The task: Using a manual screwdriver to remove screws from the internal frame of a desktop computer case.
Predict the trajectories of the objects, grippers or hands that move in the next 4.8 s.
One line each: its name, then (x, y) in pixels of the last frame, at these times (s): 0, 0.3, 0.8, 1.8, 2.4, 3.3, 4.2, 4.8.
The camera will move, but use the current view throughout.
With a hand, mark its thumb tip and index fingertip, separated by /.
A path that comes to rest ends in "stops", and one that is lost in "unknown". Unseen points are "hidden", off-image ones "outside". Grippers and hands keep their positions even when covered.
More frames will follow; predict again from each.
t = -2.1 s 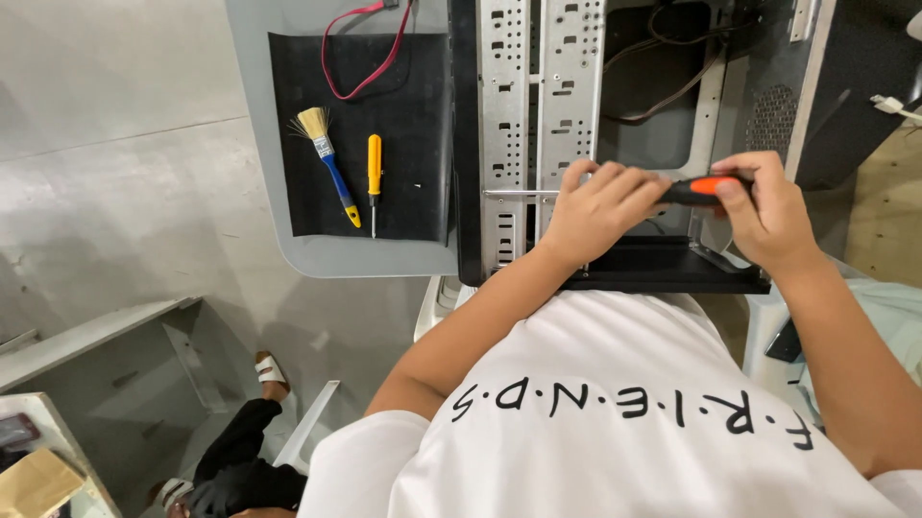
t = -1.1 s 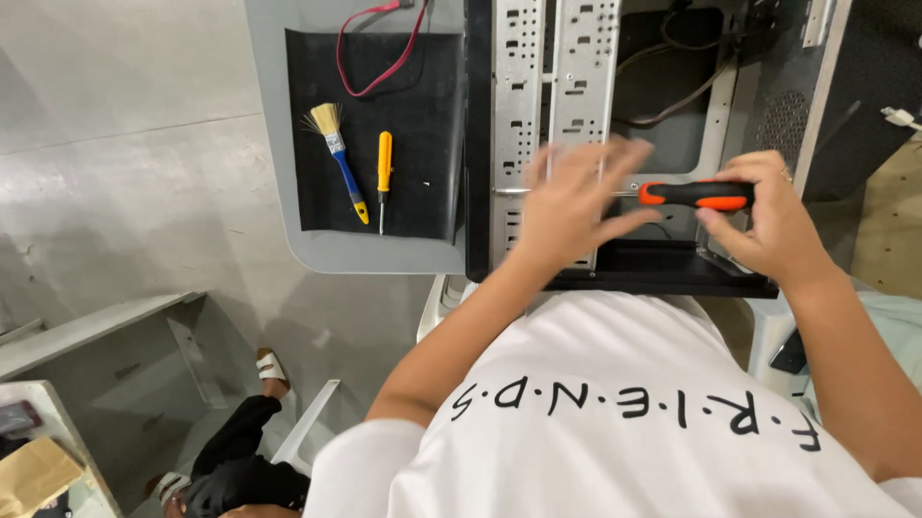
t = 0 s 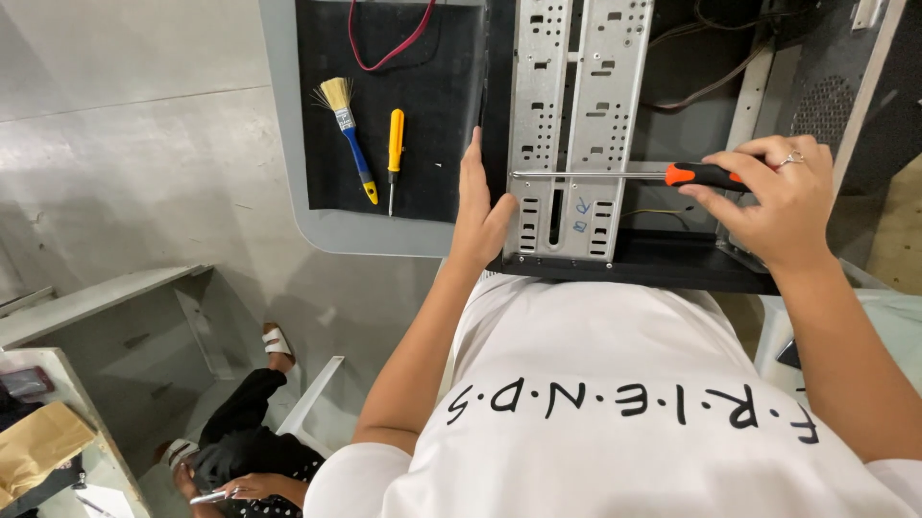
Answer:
orange and black screwdriver: (655, 174) (654, 176) (654, 176) (654, 174) (649, 192) (650, 178) (650, 176) (651, 194)
right hand: (686, 182)/(712, 162) (684, 184)/(710, 165) (684, 185)/(710, 166) (703, 184)/(715, 157) (692, 207)/(699, 204) (690, 174)/(700, 202) (703, 185)/(687, 160) (698, 206)/(698, 196)

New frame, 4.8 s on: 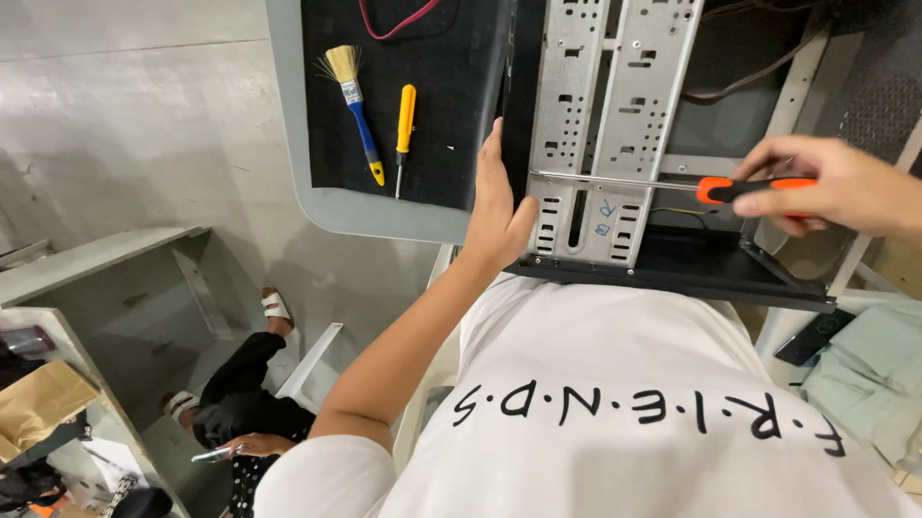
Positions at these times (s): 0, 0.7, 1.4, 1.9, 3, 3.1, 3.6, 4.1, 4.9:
orange and black screwdriver: (686, 187) (688, 174) (691, 166) (707, 156) (698, 181) (696, 180) (693, 163) (684, 182) (752, 212)
open desktop computer case: (706, 89) (706, 89) (706, 89) (707, 96) (701, 96) (704, 101) (713, 84) (722, 66) (722, 66)
left hand: (524, 200)/(502, 126) (524, 202)/(499, 127) (528, 196)/(501, 118) (533, 196)/(506, 102) (538, 200)/(509, 104) (535, 199)/(511, 101) (529, 187)/(505, 89) (525, 195)/(505, 96) (435, 169)/(445, 148)
right hand: (738, 205)/(738, 192) (746, 185)/(739, 176) (744, 182)/(740, 148) (769, 162)/(767, 137) (752, 183)/(750, 196) (749, 183)/(743, 205) (736, 194)/(739, 158) (728, 209)/(724, 174) (792, 232)/(792, 231)

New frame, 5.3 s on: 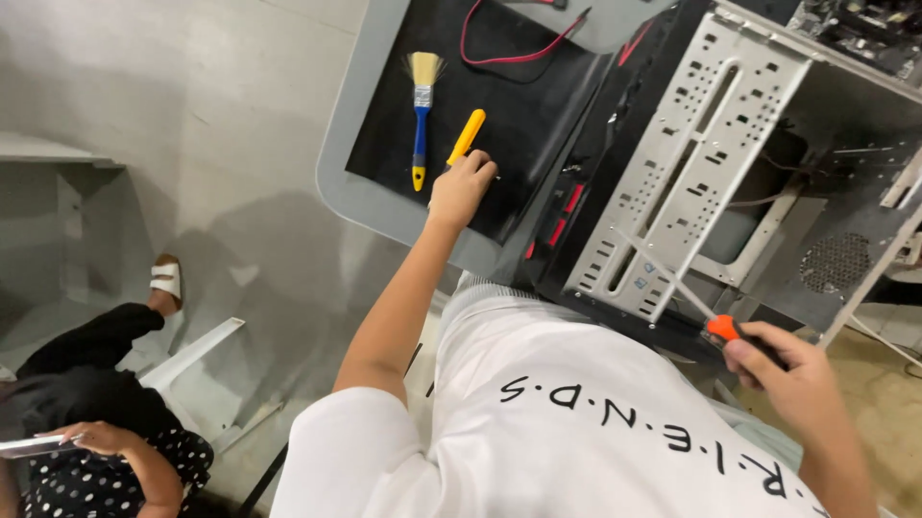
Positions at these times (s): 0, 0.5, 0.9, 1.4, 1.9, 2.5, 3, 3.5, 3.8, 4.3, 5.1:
orange and black screwdriver: (703, 309) (664, 296) (684, 325) (699, 328) (719, 344) (715, 345) (729, 338) (711, 335) (711, 299) (791, 224) (759, 220)
small silver screw: (497, 177) (513, 190) (536, 209) (576, 241) (590, 262) (575, 267) (590, 246) (616, 250) (612, 199) (671, 122) (622, 156)
left hand: (492, 176)/(490, 174) (505, 173)/(500, 170) (532, 210)/(534, 207) (577, 243)/(573, 239) (592, 263)/(607, 263) (593, 263)/(595, 266) (608, 250)/(610, 249) (641, 252)/(649, 251) (659, 202)/(665, 208) (652, 124)/(649, 99) (634, 157)/(656, 92)
right hand: (735, 345)/(728, 346) (692, 330)/(685, 334) (718, 363)/(721, 343) (734, 369)/(739, 346) (757, 379)/(761, 356) (739, 369)/(759, 344) (753, 360)/(777, 348) (736, 372)/(745, 345) (740, 338)/(751, 310) (822, 255)/(836, 234) (797, 237)/(802, 216)

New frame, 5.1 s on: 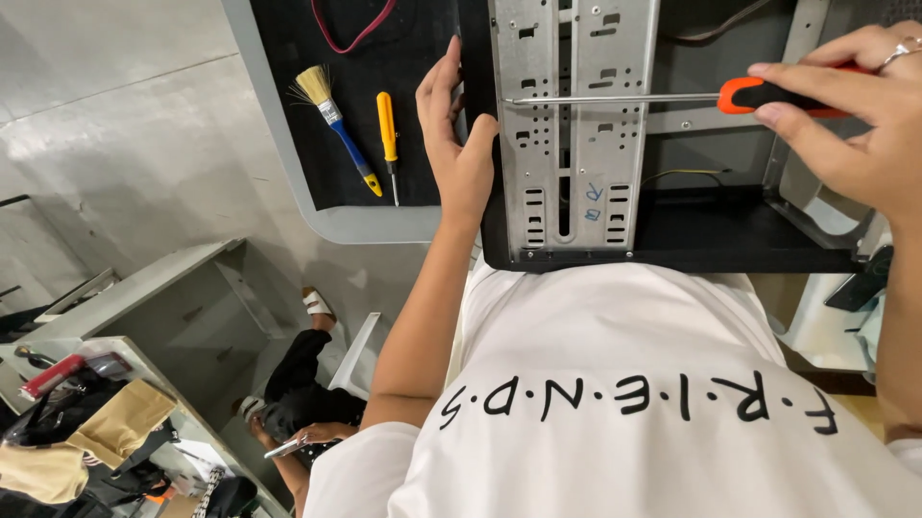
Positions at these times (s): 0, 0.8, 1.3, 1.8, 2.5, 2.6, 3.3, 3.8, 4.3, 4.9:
orange and black screwdriver: (702, 98) (689, 87) (696, 85) (696, 73) (703, 81) (706, 76) (685, 104) (699, 101) (694, 110) (707, 112)
small silver screw: (507, 101) (506, 102) (509, 99) (510, 98) (505, 106) (502, 103) (494, 117) (494, 117) (498, 111) (499, 123)
left hand: (485, 126)/(457, 49) (507, 111)/(510, 95) (511, 117)/(509, 88) (528, 111)/(509, 91) (669, 70)/(733, 55) (667, 68)/(737, 54) (742, 124)/(744, 75) (750, 109)/(701, 101) (742, 130)/(715, 98) (747, 131)/(733, 100)
right hand: (763, 99)/(762, 63) (748, 84)/(743, 53) (765, 94)/(802, 51) outside/(863, 17) outside/(890, 19) (905, 39)/(886, 19) (843, 140)/(891, 38) (828, 114)/(879, 22) (914, 57)/(866, 65) (858, 116)/outside

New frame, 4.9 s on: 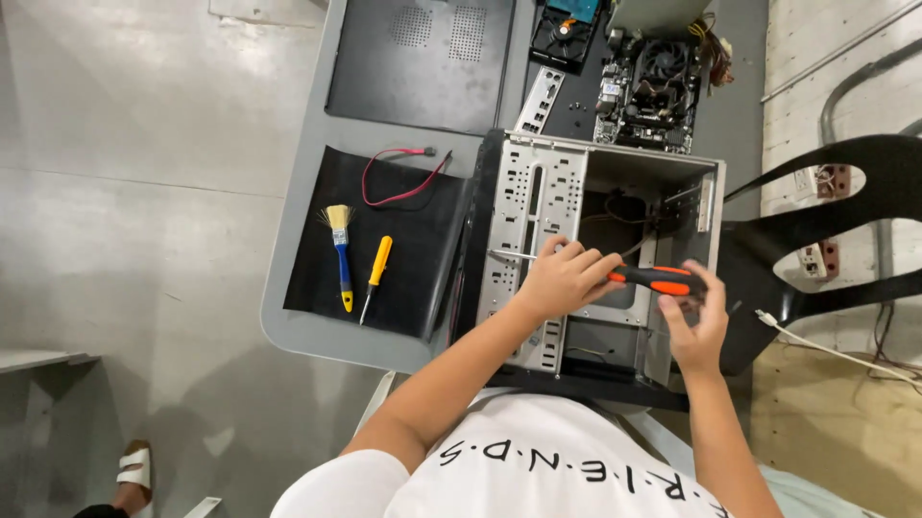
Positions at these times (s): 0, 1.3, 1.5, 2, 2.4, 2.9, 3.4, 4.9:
left hand: (622, 277)/(615, 259) (621, 273)/(616, 263) (625, 280)/(615, 257) (621, 272)/(614, 258) (619, 268)/(608, 246) (611, 261)/(606, 247) (616, 258)/(606, 246) (619, 271)/(611, 256)
right hand: (669, 289)/(689, 268) (664, 280)/(661, 268) (671, 280)/(664, 279) (668, 267)/(655, 281) (666, 267)/(666, 255) (662, 266)/(661, 249) (674, 264)/(668, 250) (673, 269)/(662, 268)

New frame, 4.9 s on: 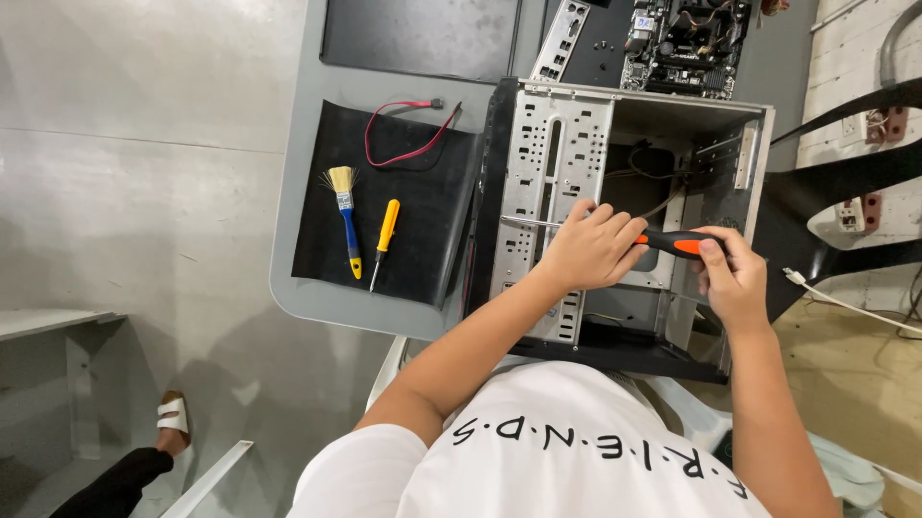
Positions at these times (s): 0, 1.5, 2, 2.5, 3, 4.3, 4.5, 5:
orange and black screwdriver: (622, 235) (614, 239) (611, 229) (626, 262) (452, 201) (424, 237) stops
left hand: (645, 244)/(636, 226) (649, 251)/(632, 227) (647, 236)/(633, 220) (646, 280)/(625, 242) (430, 232)/(434, 224) (432, 375)/(440, 336) (426, 350)/(421, 306) (452, 260)/(435, 229)
right hand: (705, 240)/(693, 238) (656, 257)/(666, 232) (657, 246)/(678, 236) (652, 294)/(682, 303) (736, 315)/(708, 289) (366, 319)/(341, 350) (444, 288)/(366, 303) (719, 272)/(756, 259)

